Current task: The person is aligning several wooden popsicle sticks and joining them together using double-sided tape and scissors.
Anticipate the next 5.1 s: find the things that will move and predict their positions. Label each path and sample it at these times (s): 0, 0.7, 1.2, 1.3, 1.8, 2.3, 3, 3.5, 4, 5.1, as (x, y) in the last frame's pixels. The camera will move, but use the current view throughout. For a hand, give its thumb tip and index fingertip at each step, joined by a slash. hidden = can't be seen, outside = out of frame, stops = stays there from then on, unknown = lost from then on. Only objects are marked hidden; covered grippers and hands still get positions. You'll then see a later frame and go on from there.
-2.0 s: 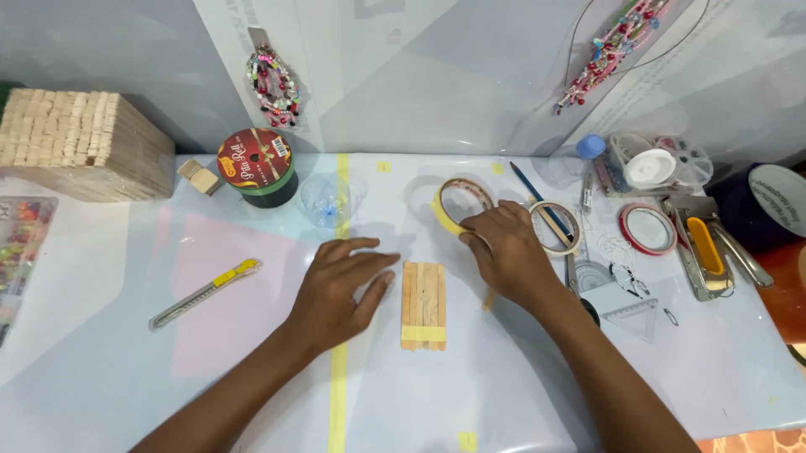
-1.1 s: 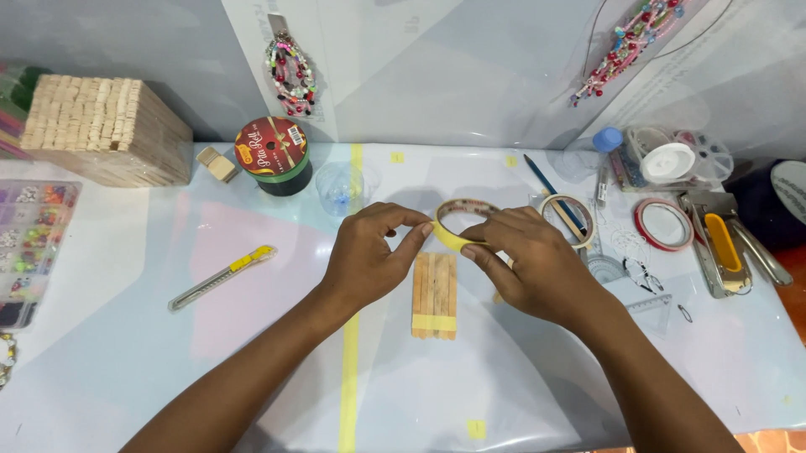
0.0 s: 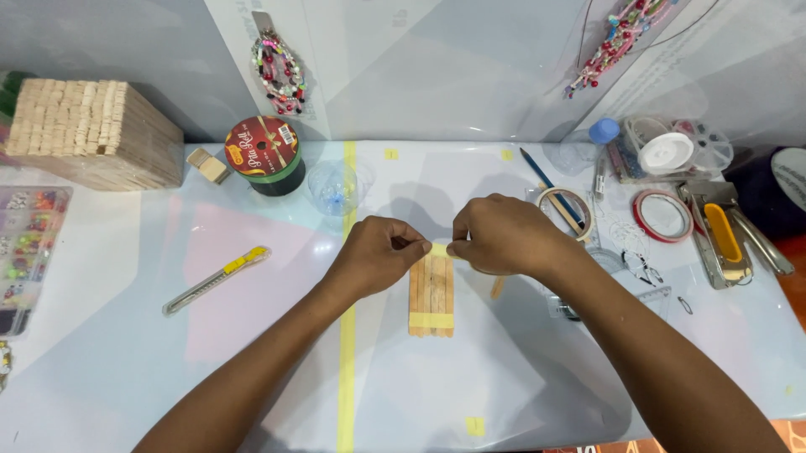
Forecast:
yellow masking tape roll: (486, 257) (481, 258) hidden hidden hidden (505, 243) (505, 244) (506, 243) hidden (485, 245)
left hand: (419, 247)/(424, 248) (416, 253)/(417, 244) (409, 259)/(411, 237) (406, 253)/(405, 233) (413, 260)/(412, 239) (412, 261)/(407, 239) (403, 260)/(398, 239) (455, 309)/(437, 263) (473, 330)/(441, 260) (421, 265)/(422, 212)
right hand: (459, 241)/(460, 246) (455, 242)/(463, 259) (451, 243)/(467, 247) (451, 239)/(469, 249) (468, 247)/(475, 255) (469, 242)/(469, 254) (465, 256)/(460, 258) (463, 253)/(465, 258) (453, 244)/(471, 242) (470, 250)/(461, 246)

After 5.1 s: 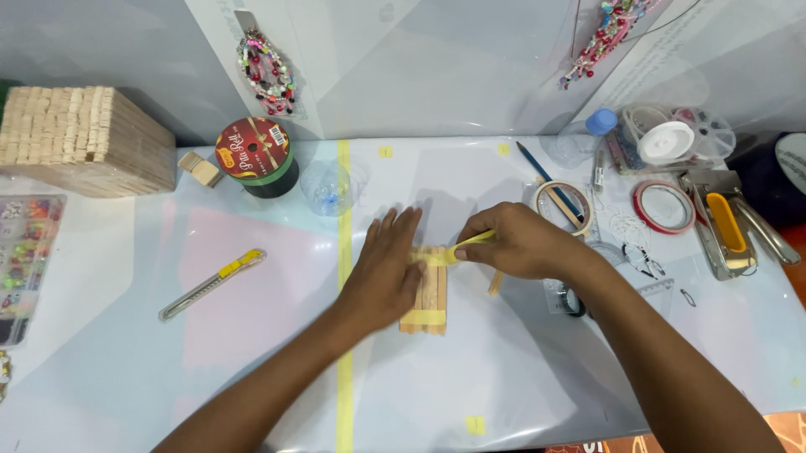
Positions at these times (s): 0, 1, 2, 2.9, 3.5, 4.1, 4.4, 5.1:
yellow masking tape roll: (481, 243) (467, 260) (482, 273) (480, 177) stops
taped panel of popsicle sticks: (427, 291) (417, 296) (430, 284) (407, 260) (422, 257) (423, 275) (429, 275) (422, 270)
left hand: (417, 264)/(418, 210) (434, 262)/(444, 210) (434, 260)/(454, 204) (382, 228)/(373, 195) (392, 233)/(386, 205) (389, 242)/(403, 235) (396, 257)/(415, 236) (400, 270)/(407, 268)
right hand: (466, 248)/(457, 244) (453, 271)/(445, 254) (450, 255)/(439, 250) (436, 202)/(427, 213) (445, 259)/(449, 265) (464, 299)/(458, 285) (457, 288)/(454, 259) (438, 291)/(431, 283)

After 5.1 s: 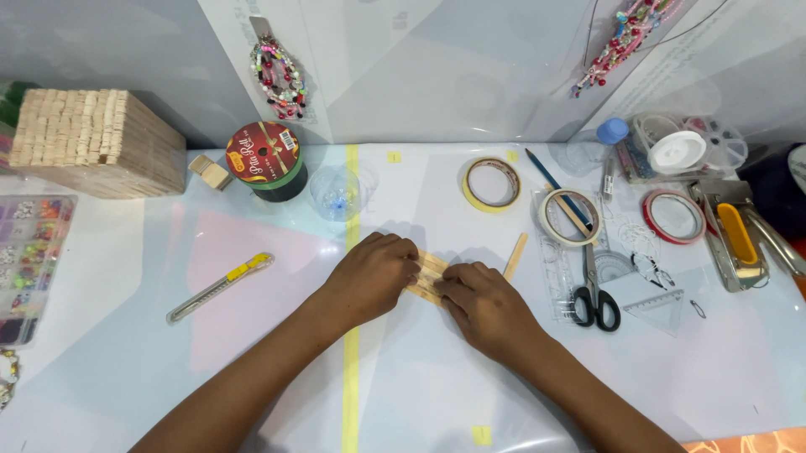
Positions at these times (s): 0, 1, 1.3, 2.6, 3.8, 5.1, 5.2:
taped panel of popsicle sticks: (429, 278) (427, 299) (436, 311) (431, 296) stops
left hand: (407, 277)/(414, 275) (402, 270)/(415, 264) (419, 311)/(421, 289) (428, 323)/(427, 281) (431, 318)/(435, 279) (433, 319)/(444, 286) (434, 319)/(442, 286)
right hand: (445, 299)/(438, 290) (439, 329)/(443, 315) (462, 318)/(452, 297) (442, 315)/(437, 278) (443, 316)/(437, 274) (442, 316)/(434, 275) (439, 317)/(431, 270)

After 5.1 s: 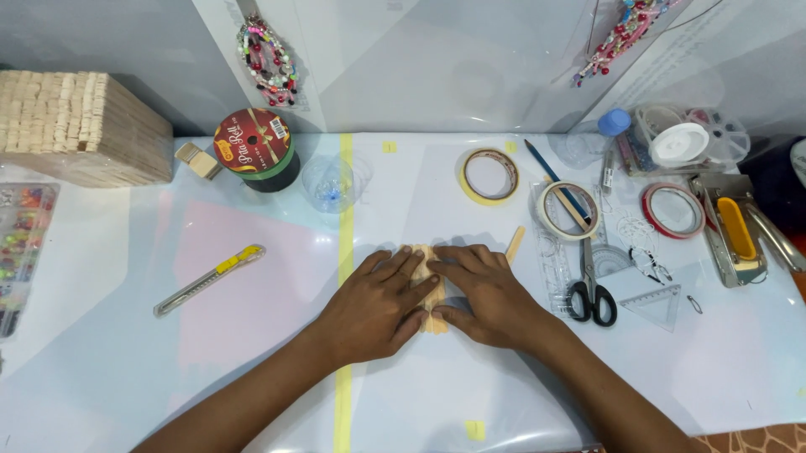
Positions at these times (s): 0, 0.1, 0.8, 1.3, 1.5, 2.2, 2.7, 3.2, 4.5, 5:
single wooden popsicle stick: (514, 247) (514, 247) (514, 247) (514, 247) (514, 247) (514, 247) (514, 247) (514, 247) (514, 247) (493, 272)
left hand: (427, 314)/(439, 281) (429, 314)/(437, 280) (422, 307)/(433, 292) (423, 309)/(434, 291) (424, 309)/(433, 292) (419, 311)/(433, 290) (408, 293)/(412, 285) (419, 306)/(423, 289) (413, 307)/(420, 290) (413, 303)/(418, 298)
right hand: (437, 311)/(429, 269) (434, 312)/(426, 264) (442, 290)/(434, 255) (439, 292)/(432, 264) (437, 289)/(432, 263) (438, 290)/(426, 270) (442, 285)/(429, 255) (439, 287)/(429, 263) (468, 268)/(454, 253) (506, 266)/(509, 267)

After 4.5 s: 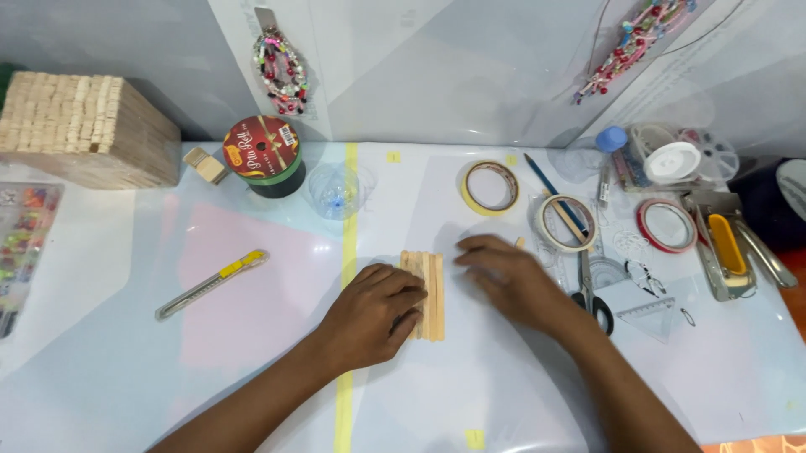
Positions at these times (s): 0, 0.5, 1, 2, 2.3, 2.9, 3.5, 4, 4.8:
single wooden popsicle stick: (519, 243) (496, 280) (425, 277) (434, 270) (429, 270) (452, 247) (427, 277) (439, 269) (430, 267)
left hand: (416, 314)/(422, 297) (416, 309)/(421, 304) (402, 277)/(409, 261) (400, 267)/(407, 263) (394, 263)/(400, 263) (403, 270)/(408, 252) (402, 284)/(408, 288) (387, 258)/(394, 262) (394, 270)/(402, 263)
right hand: (471, 276)/(456, 261) (506, 275)/(509, 276) (454, 278)/(444, 272) (450, 277)/(442, 258) (445, 279)/(438, 261) (462, 265)/(456, 267) (440, 281)/(434, 275) (453, 277)/(444, 266) (442, 272)/(436, 263)

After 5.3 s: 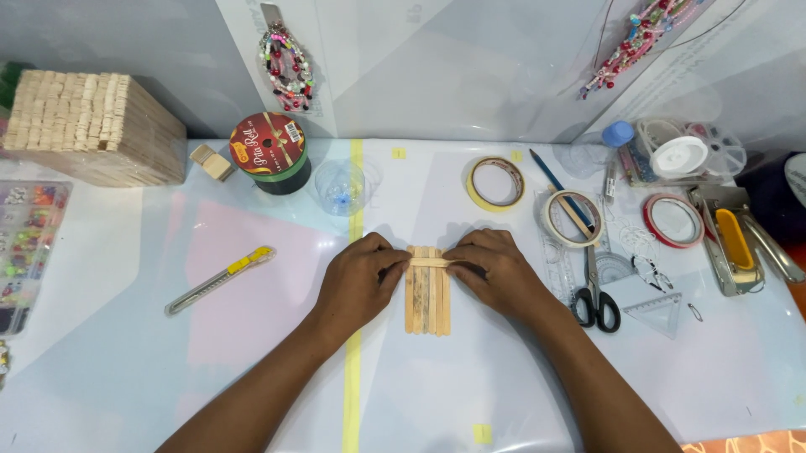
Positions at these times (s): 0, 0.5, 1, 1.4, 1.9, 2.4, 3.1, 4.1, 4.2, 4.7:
left hand: (400, 265)/(407, 258) (397, 262)/(406, 257) (406, 275)/(409, 261) (399, 273)/(408, 259) (398, 269)/(406, 260) (399, 272)/(405, 267) (392, 277)/(403, 274) stops
right hand: (447, 267)/(441, 258) (450, 266)/(443, 258) (449, 267)/(444, 258) (451, 271)/(445, 262) (452, 280)/(446, 271) (450, 283)/(445, 274) (450, 283)/(444, 272) (449, 282)/(443, 273) (449, 282)/(444, 273) (462, 284)/(455, 274)

